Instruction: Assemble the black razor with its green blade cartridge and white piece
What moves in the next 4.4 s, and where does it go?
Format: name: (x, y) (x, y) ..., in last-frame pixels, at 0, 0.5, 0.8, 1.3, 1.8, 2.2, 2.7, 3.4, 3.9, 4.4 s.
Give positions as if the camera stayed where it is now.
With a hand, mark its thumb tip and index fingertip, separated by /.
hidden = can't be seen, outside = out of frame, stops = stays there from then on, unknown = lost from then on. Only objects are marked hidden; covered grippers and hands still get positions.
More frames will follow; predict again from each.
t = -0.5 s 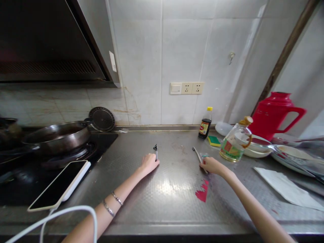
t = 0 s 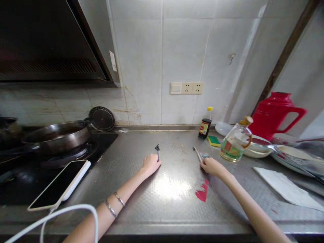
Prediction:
white toothbrush: (200, 159) (179, 156) (169, 157) stops
clear case of spare blades: (205, 155) (205, 155) (205, 155) (205, 155) (205, 155) (206, 156) (186, 151) (175, 152) stops
left hand: (159, 161)/(157, 162) (156, 156)/(156, 161) (156, 158)/(155, 162) (156, 158)/(155, 162) (148, 151)/(147, 156) (148, 151)/(148, 156) (166, 154)/(164, 147) (175, 158)/(172, 149) (160, 144)/(160, 145) (154, 148)/(153, 151)
right hand: (202, 164)/(204, 168) (180, 160)/(182, 164) (170, 162)/(172, 164) (168, 162)/(171, 165) (205, 156)/(197, 148) (212, 160)/(205, 152) (192, 155)/(186, 146) (181, 156)/(176, 147) stops

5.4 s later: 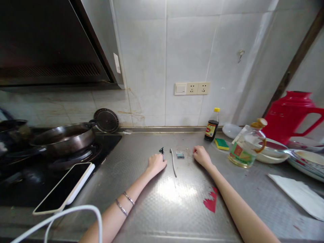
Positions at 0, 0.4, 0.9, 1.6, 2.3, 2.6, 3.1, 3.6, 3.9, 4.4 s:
black and silver razor handle: (163, 155) (163, 155) (163, 159) (163, 159) (163, 159) (164, 158) (164, 151) (168, 149) (171, 151) (167, 161)
green blade cartridge: (161, 150) (161, 151) (161, 150) (161, 150) (161, 150) (161, 150) (162, 143) (166, 139) (171, 139) (166, 151)
left hand: (165, 161)/(161, 161) (165, 161)/(162, 162) (149, 152)/(145, 148) (148, 153)/(144, 149) (164, 159)/(160, 160) (165, 162)/(162, 164) (164, 157)/(162, 160) (169, 156)/(168, 160) (156, 147)/(156, 156) (149, 146)/(153, 150)
right hand: (197, 153)/(194, 154) (198, 153)/(195, 155) (199, 154)/(196, 155) (198, 154)/(196, 155) (199, 154)/(196, 155) (199, 154)/(196, 155) (195, 151)/(192, 152) (168, 145)/(165, 148) (169, 145)/(169, 146) (167, 150)/(165, 154)

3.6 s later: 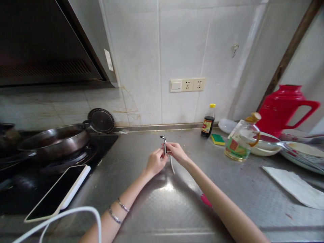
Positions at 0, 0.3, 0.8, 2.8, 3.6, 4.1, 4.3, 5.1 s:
black and silver razor handle: (165, 147) (168, 149) (164, 159) (166, 161) (166, 162) (171, 158) stops
green blade cartridge: (163, 137) (168, 137) (163, 149) (162, 151) (162, 151) (165, 145) stops
left hand: (166, 154)/(165, 158) (152, 145)/(153, 155) (146, 145)/(150, 149) (162, 148)/(169, 148) (163, 148)/(170, 148) (163, 145)/(164, 146) (163, 146)/(164, 146) (163, 146)/(166, 143)
right hand: (165, 143)/(162, 147) (166, 143)/(166, 144) (164, 148)/(162, 153) (163, 150)/(164, 156) (163, 150)/(164, 156) (166, 144)/(168, 152) stops

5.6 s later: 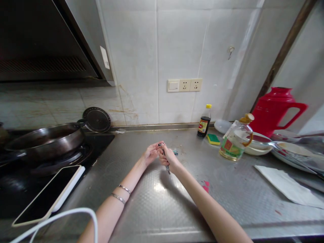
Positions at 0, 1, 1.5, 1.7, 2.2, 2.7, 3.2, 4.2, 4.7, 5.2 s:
black and silver razor handle: (166, 158) (163, 159) (172, 150) (171, 150) (168, 150) (165, 150) (160, 146) (159, 151) (160, 152) (162, 153)
white toothbrush: hidden hidden (168, 161) (168, 161) (168, 161) (168, 161) (168, 160) (175, 140) stops
green blade cartridge: (160, 144) (161, 143) (155, 152) stops
left hand: (159, 145)/(163, 143) (159, 145)/(162, 142) (158, 155)/(159, 149) (159, 156)/(158, 149) (161, 149)/(161, 146) (169, 154)/(167, 157) (163, 150)/(163, 152) (162, 155)/(160, 154) (163, 157)/(162, 155) (165, 158)/(164, 156)
right hand: (161, 143)/(162, 152) (160, 147)/(161, 152) (172, 143)/(170, 142) (170, 144)/(168, 142) (168, 146)/(168, 144) (166, 146)/(166, 145) (169, 156)/(170, 153) (178, 144)/(173, 140) (180, 145)/(173, 140) (181, 146)/(173, 139)

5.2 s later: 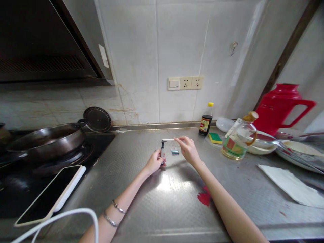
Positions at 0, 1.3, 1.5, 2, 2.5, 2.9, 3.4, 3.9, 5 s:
black and silver razor handle: (163, 153) (165, 152) (163, 150) (164, 152) (162, 150) (159, 149) (160, 146) (162, 140) (160, 136)
white toothbrush: (175, 140) (175, 139) (179, 138) (177, 139) (174, 139) (173, 137) (170, 120) (172, 121) (171, 123)
left hand: (166, 158)/(164, 156) (169, 157)/(166, 156) (167, 155)/(165, 155) (168, 156)/(165, 155) (166, 155)/(164, 154) (164, 153)/(162, 148) (164, 151)/(161, 147) (165, 145)/(165, 141) (164, 137)/(164, 139)
right hand: (182, 145)/(174, 139) (184, 145)/(175, 137) (186, 144)/(178, 136) (184, 144)/(176, 137) (182, 144)/(174, 137) (181, 142)/(174, 134) (181, 124)/(172, 119) (181, 125)/(173, 122) (178, 127)/(173, 125)

